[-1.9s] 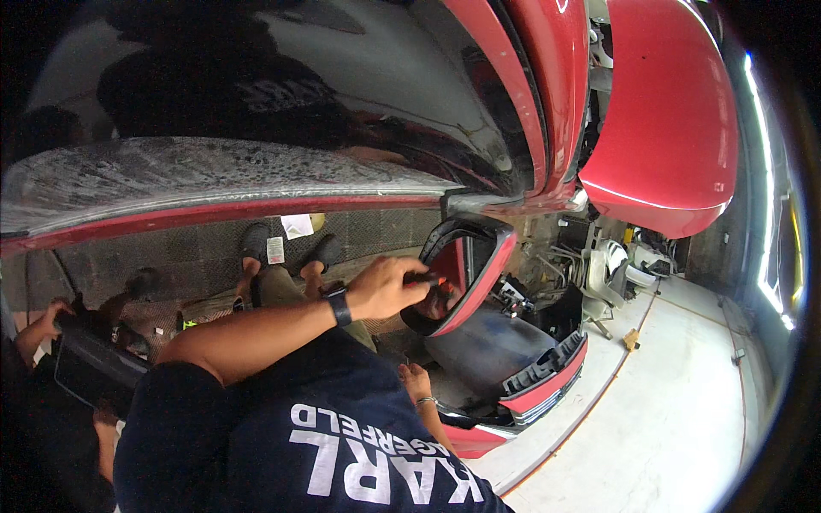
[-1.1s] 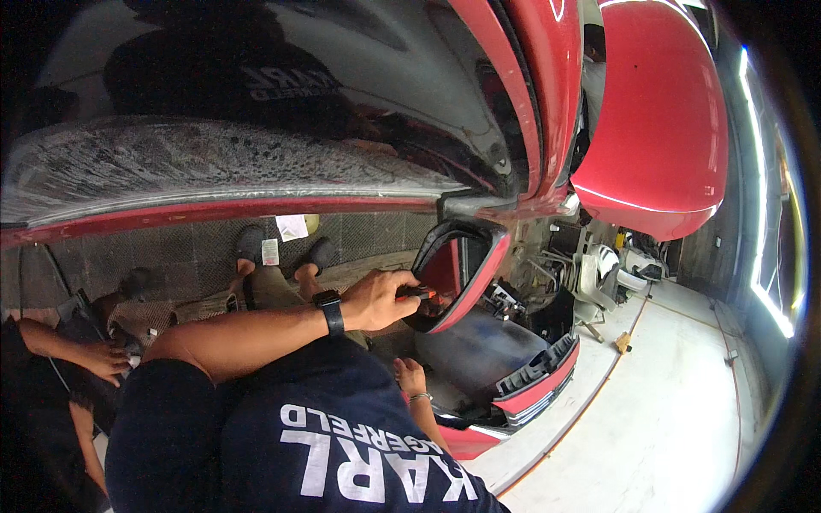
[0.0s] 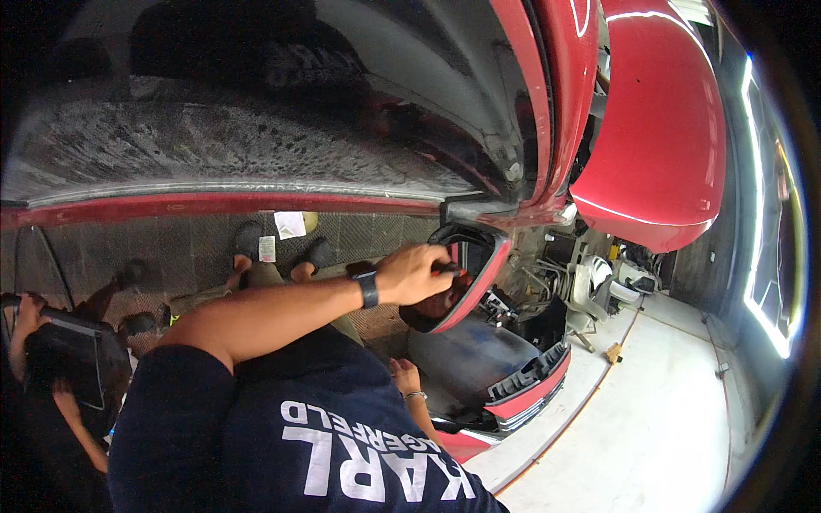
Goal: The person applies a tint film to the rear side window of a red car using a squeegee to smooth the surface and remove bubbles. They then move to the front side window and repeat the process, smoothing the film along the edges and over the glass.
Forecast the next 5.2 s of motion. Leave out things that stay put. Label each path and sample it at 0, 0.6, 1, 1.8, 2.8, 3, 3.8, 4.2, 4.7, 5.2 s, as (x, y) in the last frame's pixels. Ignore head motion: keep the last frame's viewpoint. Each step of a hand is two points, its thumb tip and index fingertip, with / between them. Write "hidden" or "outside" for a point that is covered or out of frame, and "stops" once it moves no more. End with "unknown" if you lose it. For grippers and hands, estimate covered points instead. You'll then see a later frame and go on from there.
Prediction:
orange and black scraper: (448, 268) (437, 282) (467, 260) (483, 249) (481, 248) (458, 275) (430, 308) (415, 311) (419, 311) (422, 306)
left hand: (451, 277)/(445, 261) (443, 294)/(437, 277) (469, 272)/(461, 257) (484, 261)/(478, 250) (484, 260)/(477, 247) (458, 288)/(456, 274) (430, 320)/(432, 302) (417, 322)/(418, 305) stops
right hand: (391, 358)/(391, 365) (395, 352)/(395, 359) (401, 356)/(402, 363) (407, 353)/(408, 359) (404, 357)/(408, 353) (401, 352)/(401, 352) (393, 353)/(393, 355) (393, 352)/(394, 353) (387, 351)/(386, 350) (383, 359)/(381, 351)

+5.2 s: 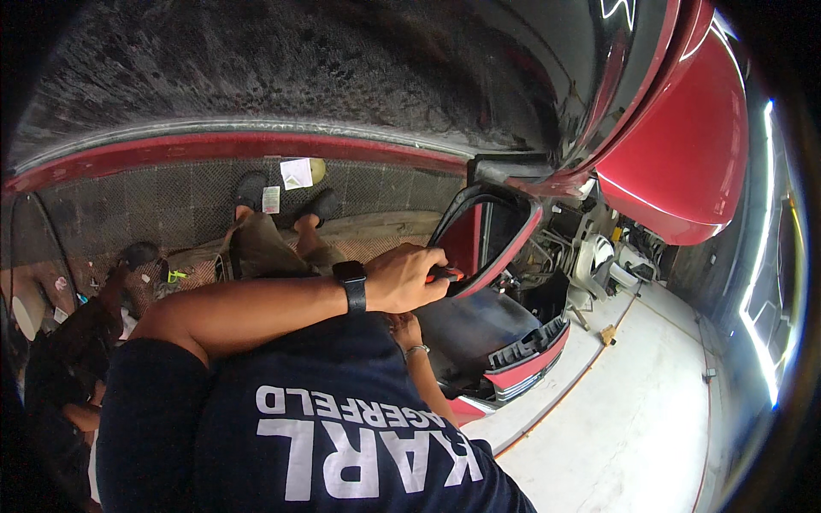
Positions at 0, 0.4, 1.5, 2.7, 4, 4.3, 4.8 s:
orange and black scraper: (445, 272) (440, 281) (469, 273) (455, 218) (456, 231) (469, 204) (450, 216)
left hand: (445, 289)/(438, 269) (442, 291)/(436, 272) (466, 247)/(473, 268) (175, 237)/(178, 243) (166, 230)/(171, 235) stops
right hand: (388, 321)/(387, 313) (385, 321)/(386, 313) (464, 281)/(477, 265) (459, 226)/(458, 205) (457, 239)/(454, 222) (460, 220)/(463, 200) (444, 224)/(448, 211)

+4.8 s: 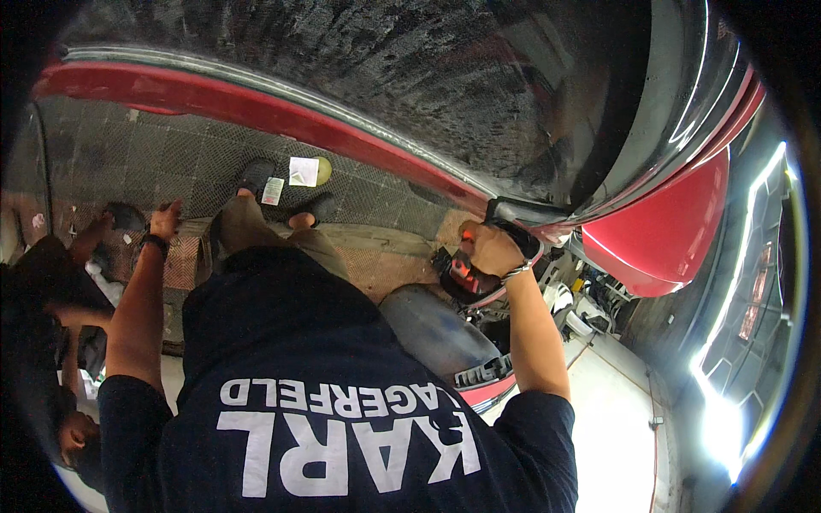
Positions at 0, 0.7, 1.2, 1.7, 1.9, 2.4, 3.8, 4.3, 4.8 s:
orange and black scraper: (468, 239) (474, 241) (496, 245) (499, 259) (478, 254) (477, 253) (487, 230) (479, 242) (491, 252)
left hand: (177, 199)/(176, 203) (181, 195)/(182, 199) (185, 198)/(184, 201) (194, 196)/(190, 198) (195, 197)/(190, 198) (191, 202)/(185, 203) (192, 210)/(187, 204) (194, 201)/(187, 202) (187, 205)/(183, 206)
right hand: (463, 244)/(466, 233) (467, 250)/(469, 239) (496, 252)/(498, 234) (489, 270)/(501, 259) (470, 266)/(485, 255) (468, 263)/(485, 247) (486, 238)/(506, 230) (477, 257)/(494, 238) (488, 264)/(500, 250)

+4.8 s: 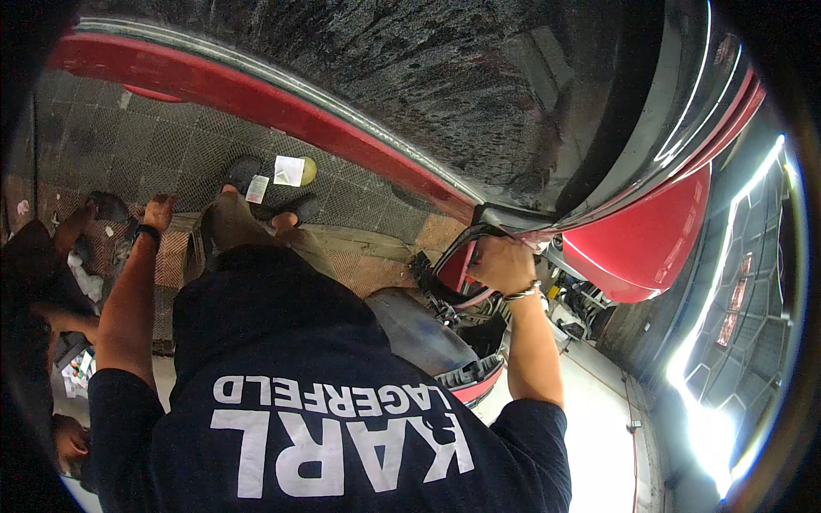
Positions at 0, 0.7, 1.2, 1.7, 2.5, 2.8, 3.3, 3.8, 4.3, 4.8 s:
orange and black scraper: (477, 256) (465, 269) (555, 259) (499, 239) (530, 306) (428, 283) (419, 255) (394, 244) (367, 272) (355, 270)
left hand: (174, 198)/(169, 198) (171, 193)/(169, 191) (177, 190)/(174, 193) (181, 186)/(178, 183) (388, 230)/(384, 204) (493, 272)/(490, 227) (504, 253)/(519, 221) (478, 306)/(493, 291) (432, 254)/(415, 262) (288, 269)/(263, 252)
right hand: (474, 268)/(486, 255) (460, 281)/(471, 266) (543, 263)/(552, 253) (495, 249)/(509, 243) (526, 317)/(535, 302) (431, 290)/(432, 282) (420, 263)/(419, 256) (398, 248)/(397, 240) (369, 270)/(369, 275) (356, 265)/(355, 271)

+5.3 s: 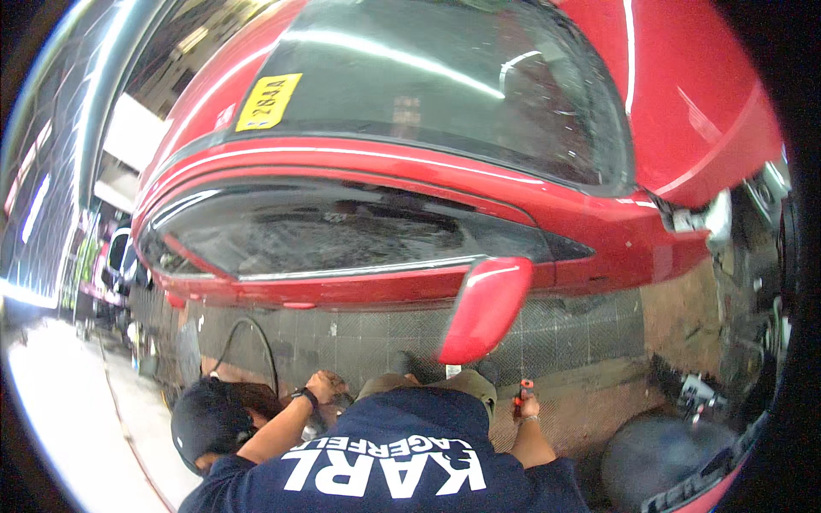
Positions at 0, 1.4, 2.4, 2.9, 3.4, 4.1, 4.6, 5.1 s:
orange and black scraper: (523, 392) (415, 345) (231, 269) (197, 230) (191, 234) (186, 235) (196, 244) (205, 252)
left hand: (348, 387)/(340, 383) (243, 307)/(249, 301) (147, 180)/(146, 168) (143, 186)/(143, 178) (138, 187)/(143, 179) stops
right hand: (527, 387)/(520, 395) (411, 347)/(416, 348) (229, 272)/(235, 269) (194, 232)/(201, 228) (189, 234)/(193, 230) (184, 235)/(187, 231) (196, 245)/(197, 242) (206, 253)/(207, 248)

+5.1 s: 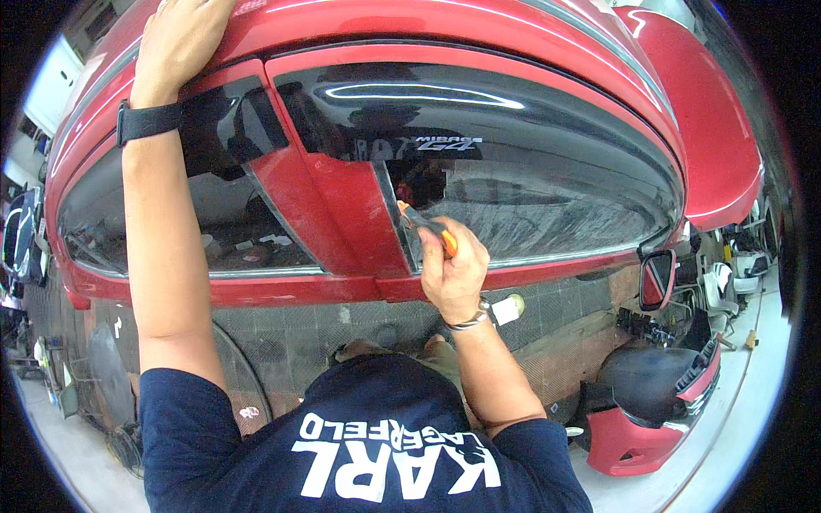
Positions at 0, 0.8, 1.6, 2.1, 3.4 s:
orange and black scraper: (427, 226) (446, 245) (454, 260) (457, 265) (438, 275)
right hand: (437, 228)/(449, 219) (443, 251)/(450, 244) (444, 264)/(452, 259) (448, 270)/(454, 266) (443, 281)/(448, 276)

